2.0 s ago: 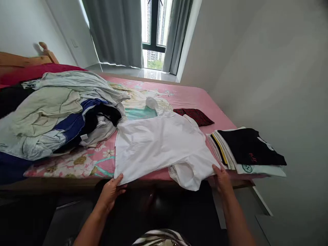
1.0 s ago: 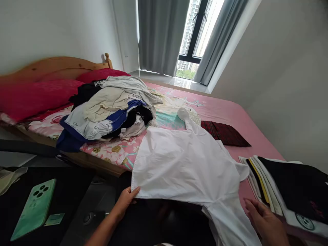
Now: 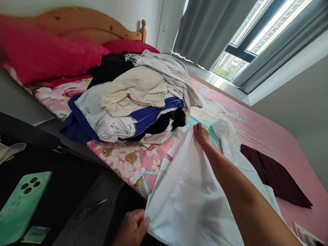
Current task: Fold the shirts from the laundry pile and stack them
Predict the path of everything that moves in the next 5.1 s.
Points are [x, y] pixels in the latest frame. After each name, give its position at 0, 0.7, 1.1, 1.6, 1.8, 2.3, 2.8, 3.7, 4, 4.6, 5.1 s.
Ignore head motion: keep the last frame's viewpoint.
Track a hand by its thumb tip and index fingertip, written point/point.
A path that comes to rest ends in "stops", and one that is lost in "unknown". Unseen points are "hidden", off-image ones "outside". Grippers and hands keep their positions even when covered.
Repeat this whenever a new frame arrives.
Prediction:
white shirt with black-trimmed collar: [210, 198] [209, 193] [215, 194] [215, 197] [216, 200] [222, 205] [221, 202] [220, 202] [216, 201] [243, 213] [247, 210]
left hand: [151, 215]/[149, 228] [158, 183]/[159, 183] [164, 165]/[166, 166] [158, 171]/[151, 158] [158, 176]/[153, 162] [157, 169]/[156, 157] [214, 211]/[215, 190] [155, 178]/[147, 165] [263, 196]/[252, 188] [256, 179]/[251, 181] [270, 181]/[271, 185]
right hand: [193, 127]/[193, 128] [192, 129]/[194, 128] [219, 174]/[216, 169] outside outside outside outside outside outside outside outside

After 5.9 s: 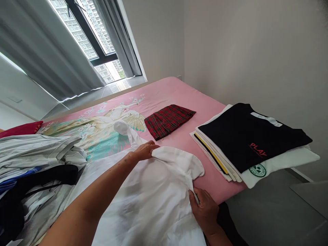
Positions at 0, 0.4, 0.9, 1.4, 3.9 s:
white shirt with black-trimmed collar: [142, 198] [144, 195] [147, 191] [139, 193] [145, 193]
left hand: [155, 154]/[161, 148] [162, 137]/[163, 137] [173, 133]/[171, 136] [159, 178]/[162, 172] unknown
right hand: [191, 191]/[192, 190] [193, 190]/[193, 187] [194, 184]/[192, 185] [194, 173]/[198, 185] [169, 169]/[173, 158]

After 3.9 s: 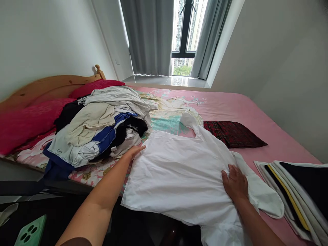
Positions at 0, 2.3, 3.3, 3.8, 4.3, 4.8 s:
white shirt with black-trimmed collar: [187, 174] [182, 171] [180, 167] [188, 168] stops
right hand: [225, 172]/[230, 166] [226, 168]/[229, 162] [223, 138]/[227, 142] [217, 144]/[217, 140] [231, 166]/[232, 159] [211, 171]/[213, 161]

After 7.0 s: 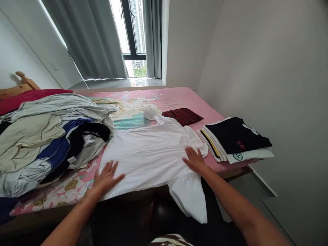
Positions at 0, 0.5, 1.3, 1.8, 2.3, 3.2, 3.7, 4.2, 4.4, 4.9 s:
white shirt with black-trimmed collar: [151, 154] [150, 154] [151, 155] [149, 155] [149, 153] [150, 153] [156, 149] [158, 148] [159, 147] [154, 151]
left hand: [124, 174]/[118, 162] [141, 178]/[139, 168] [172, 165]/[174, 157] [175, 165]/[176, 156] [175, 165]/[175, 156] [183, 146]/[182, 147] [186, 142]/[191, 143] [187, 134]/[189, 136] [193, 135]/[194, 137] [180, 150]/[181, 145]
right hand: [183, 158]/[185, 149] [176, 179]/[176, 166] [203, 151]/[202, 152] [192, 156]/[186, 150] [192, 143]/[190, 143] [197, 152]/[194, 147] [199, 152]/[196, 146] [199, 150]/[199, 153] [201, 152]/[201, 159] [202, 157]/[199, 159]

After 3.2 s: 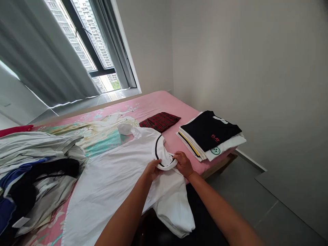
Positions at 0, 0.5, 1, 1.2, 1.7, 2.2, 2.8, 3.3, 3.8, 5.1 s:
white shirt with black-trimmed collar: [126, 179] [132, 172] [133, 171] [134, 170] [129, 175] [126, 180] [131, 179] stops
left hand: [161, 159]/[161, 159] [163, 154]/[170, 153] [162, 144]/[165, 146] [169, 143]/[171, 145] [158, 165]/[159, 159] [119, 199]/[119, 189] [131, 191]/[132, 182] [153, 168]/[148, 159] [64, 237]/[56, 232] [116, 224]/[114, 208]
right hand: [177, 160]/[173, 156] [179, 160]/[174, 155] [178, 159]/[180, 162] [180, 160]/[182, 168] [182, 166]/[182, 168] [163, 162]/[160, 156] [163, 148]/[162, 146] [165, 155]/[162, 149] [166, 156]/[163, 149] [163, 189]/[163, 176]

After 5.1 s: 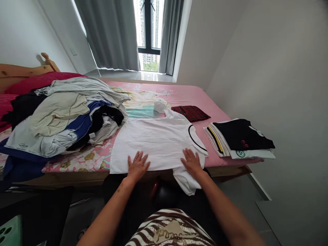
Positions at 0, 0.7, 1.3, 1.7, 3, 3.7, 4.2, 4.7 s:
white shirt with black-trimmed collar: [158, 142] [156, 143] [160, 142] [161, 144] [166, 147] stops
left hand: [146, 162]/[146, 154] [166, 183]/[169, 184] [187, 179]/[192, 176] [190, 182]/[200, 184] [213, 211]/[214, 210] [201, 189]/[196, 194] [212, 197]/[217, 194] [201, 189]/[201, 187]
right hand: [183, 159]/[184, 151] [198, 184]/[195, 181] [204, 189]/[200, 184] [215, 192]/[205, 194] [232, 219]/[217, 211] [240, 194]/[229, 199] unknown

